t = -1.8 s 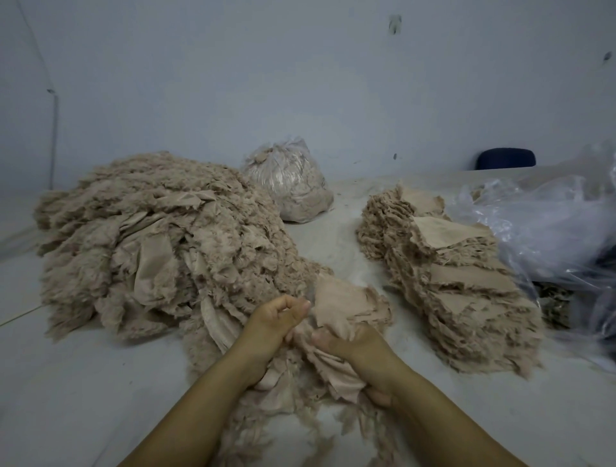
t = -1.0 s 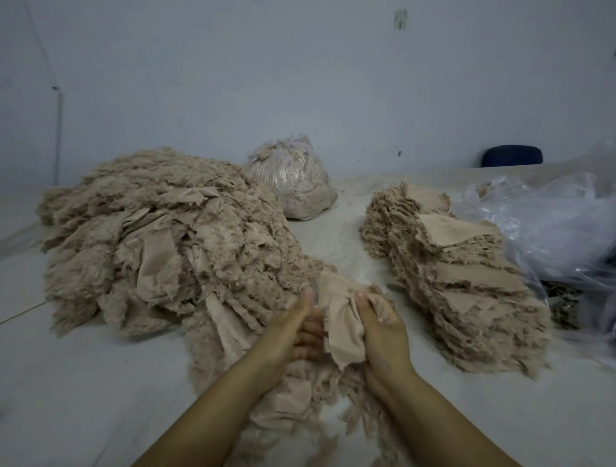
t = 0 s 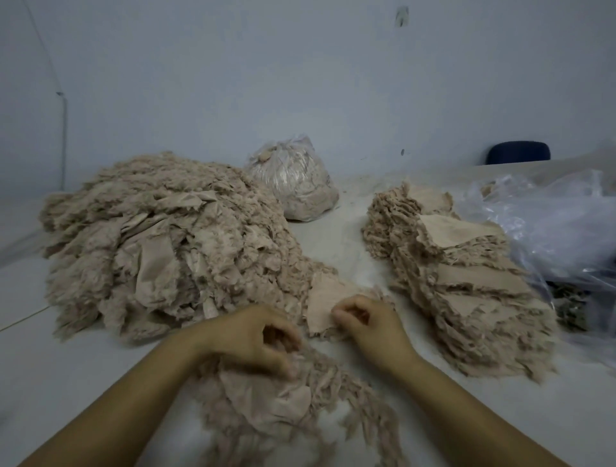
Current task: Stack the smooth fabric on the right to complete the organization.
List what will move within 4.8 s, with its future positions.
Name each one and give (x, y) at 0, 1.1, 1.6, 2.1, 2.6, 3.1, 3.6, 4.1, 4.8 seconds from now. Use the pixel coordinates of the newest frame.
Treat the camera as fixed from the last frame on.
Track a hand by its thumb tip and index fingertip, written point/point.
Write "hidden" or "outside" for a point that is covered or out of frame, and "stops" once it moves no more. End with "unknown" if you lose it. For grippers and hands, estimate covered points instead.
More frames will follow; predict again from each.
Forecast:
beige fabric piece: (335, 299) (329, 310) stops
beige fabric piece: (267, 397) (291, 367) (297, 364) (338, 350) (306, 374) (288, 337) (276, 331) (268, 351) (268, 356)
left hand: (300, 372)/(305, 346) (302, 304)/(306, 319) (301, 303)/(299, 322) (271, 288)/(272, 318) (308, 296)/(316, 303) (300, 302)/(308, 308) (267, 294)/(272, 296) (247, 312)/(250, 286) (236, 315)/(231, 291)
right hand: (334, 312)/(331, 317) (299, 324)/(307, 339) (299, 322)/(309, 344) (370, 295)/(356, 295) (312, 316)/(317, 334) (342, 301)/(327, 334) (302, 348)/(315, 357) (306, 366)/(329, 365) (302, 354)/(313, 364)

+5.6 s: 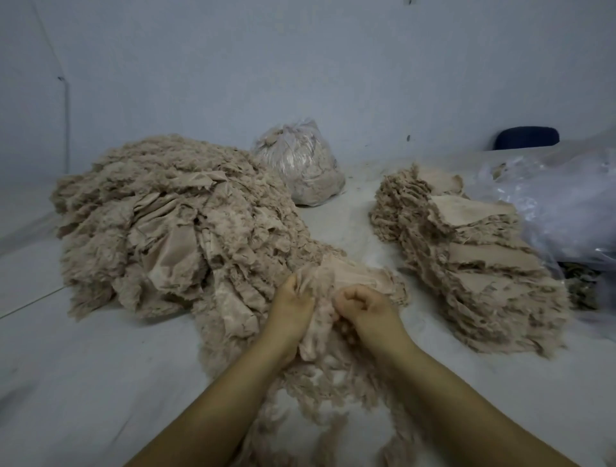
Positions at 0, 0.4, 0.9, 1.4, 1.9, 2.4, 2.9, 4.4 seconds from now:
beige fabric piece: (318, 308) (337, 292) (337, 283) (349, 275) (355, 275) stops
bunch of frayed beige fabric scraps: (322, 390) (322, 390) (322, 390) (322, 390) (271, 361) (286, 397) (277, 380) (316, 393)
left hand: (307, 293)/(320, 275) (354, 291)/(337, 285) (307, 248)/(316, 267) (328, 263)/(317, 270) (265, 293)/(251, 301) (333, 317)/(330, 323) (285, 295)/(286, 291) (354, 305)/(349, 294)
right hand: (327, 296)/(333, 307) (339, 276)/(342, 290) (354, 273)/(364, 269) (364, 263)/(364, 264) (306, 359)/(298, 360) (330, 291)/(316, 294) (307, 309)/(318, 309) (358, 290)/(341, 303)

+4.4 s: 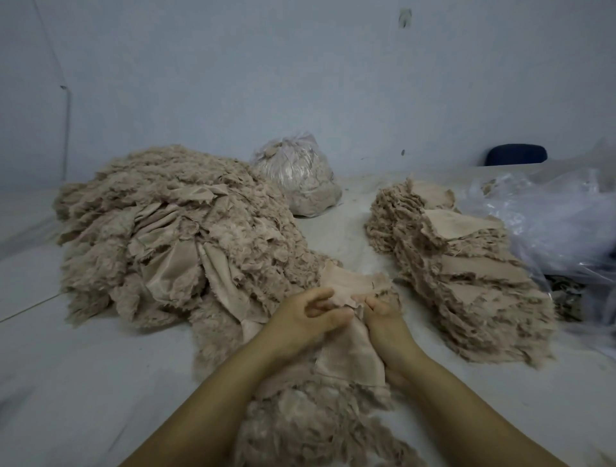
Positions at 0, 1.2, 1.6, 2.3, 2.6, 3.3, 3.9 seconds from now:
beige fabric piece: (348, 354) (346, 287) (356, 278) (347, 288) stops
beige fabric piece: hidden hidden hidden (291, 317) (251, 315) (292, 323) (278, 316)
left hand: (350, 313)/(345, 302) (327, 267)/(323, 281) (343, 260)/(323, 273) (324, 298)/(318, 286) (291, 286)/(291, 296) (318, 285)/(323, 267) (304, 270)/(312, 274)
right hand: (354, 299)/(337, 312) (376, 261)/(376, 286) (385, 256)/(382, 260) (339, 302)/(338, 281) (341, 305)/(343, 280) (324, 318)/(338, 281) (324, 304)/(343, 267)

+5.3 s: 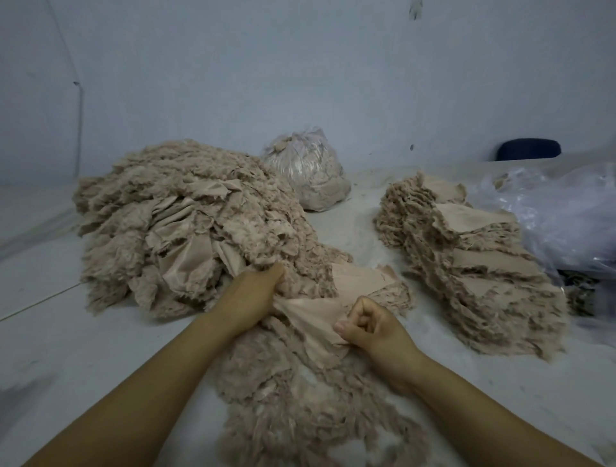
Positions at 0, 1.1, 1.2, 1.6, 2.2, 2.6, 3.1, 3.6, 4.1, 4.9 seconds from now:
beige fabric piece: (316, 325) (350, 329) (346, 333) (379, 329) (349, 292) (366, 282) stops
beige fabric piece: hidden hidden hidden hidden hidden hidden hidden (307, 344) (326, 303) (345, 336)
bunch of frayed beige fabric scraps: (303, 404) (303, 404) (303, 404) (303, 404) (303, 404) (303, 404) (305, 410) (291, 407) (324, 400) (324, 400)
left hand: (279, 288)/(276, 284) (318, 287)/(310, 303) (317, 286)/(310, 302) (303, 288)/(308, 301) (325, 255)/(333, 246) (329, 246)/(331, 263) (269, 352)/(274, 337) (307, 319)/(298, 334) (328, 300)/(325, 287) (352, 301)/(359, 308)
right hand: (333, 325)/(351, 326) (355, 299)/(360, 312) (343, 312)/(345, 314) (383, 293)/(378, 302) (370, 289)/(369, 296) (394, 256)/(396, 260) (310, 369)/(313, 363) (321, 308)/(317, 312) (339, 292)/(342, 307) (352, 296)/(356, 302)

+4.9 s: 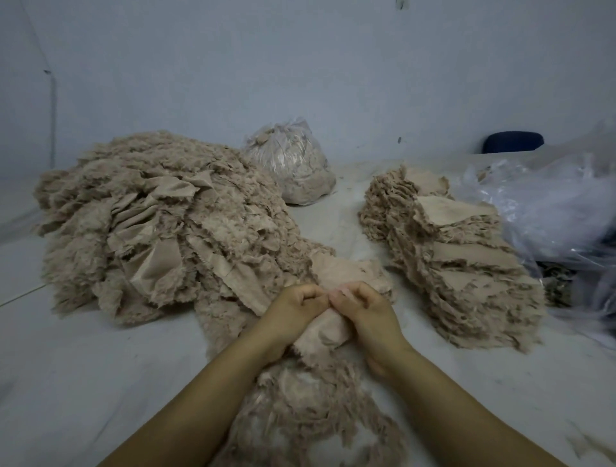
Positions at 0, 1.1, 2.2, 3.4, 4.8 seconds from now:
beige fabric piece: (322, 332) (337, 268) (349, 270) stops
bunch of frayed beige fabric scraps: (308, 409) (308, 409) (290, 424) (248, 460) outside
left hand: (330, 296)/(337, 303) (332, 262)/(314, 249) (299, 366)/(289, 370) (198, 380)/(189, 384) (209, 300)/(238, 326)
right hand: (330, 291)/(334, 297) (365, 245)/(362, 263) (303, 319)/(318, 338) (271, 379)/(282, 375) (214, 321)/(237, 305)

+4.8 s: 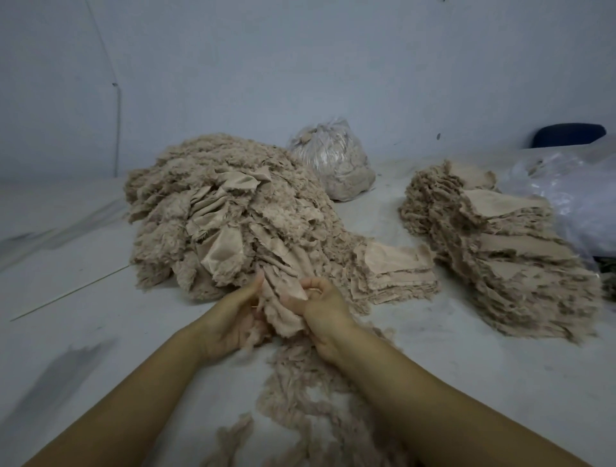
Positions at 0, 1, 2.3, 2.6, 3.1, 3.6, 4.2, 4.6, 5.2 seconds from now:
beige fabric piece: (284, 303) (337, 288) (393, 254) stops
beige fabric piece: hidden hidden hidden (313, 315) (319, 298) (345, 290) (356, 300) (346, 319) (343, 330)
bunch of frayed beige fabric scraps: (313, 400) (313, 400) (356, 344) (350, 382) stops
left hand: (273, 278)/(296, 303) (318, 264)/(324, 276) (327, 310)/(324, 306) (326, 301)/(317, 309) (311, 266)/(309, 283) (314, 274)/(307, 299) (338, 312)/(335, 302) (338, 290)/(334, 283) (318, 281)/(333, 287)
right hand: (276, 297)/(295, 284) (338, 284)/(356, 266) (344, 308)/(346, 312) (314, 311)/(330, 312) (321, 289)/(329, 301) (368, 278)/(372, 282) (363, 288)/(366, 280) (357, 294)/(367, 330) (346, 287)/(358, 305)

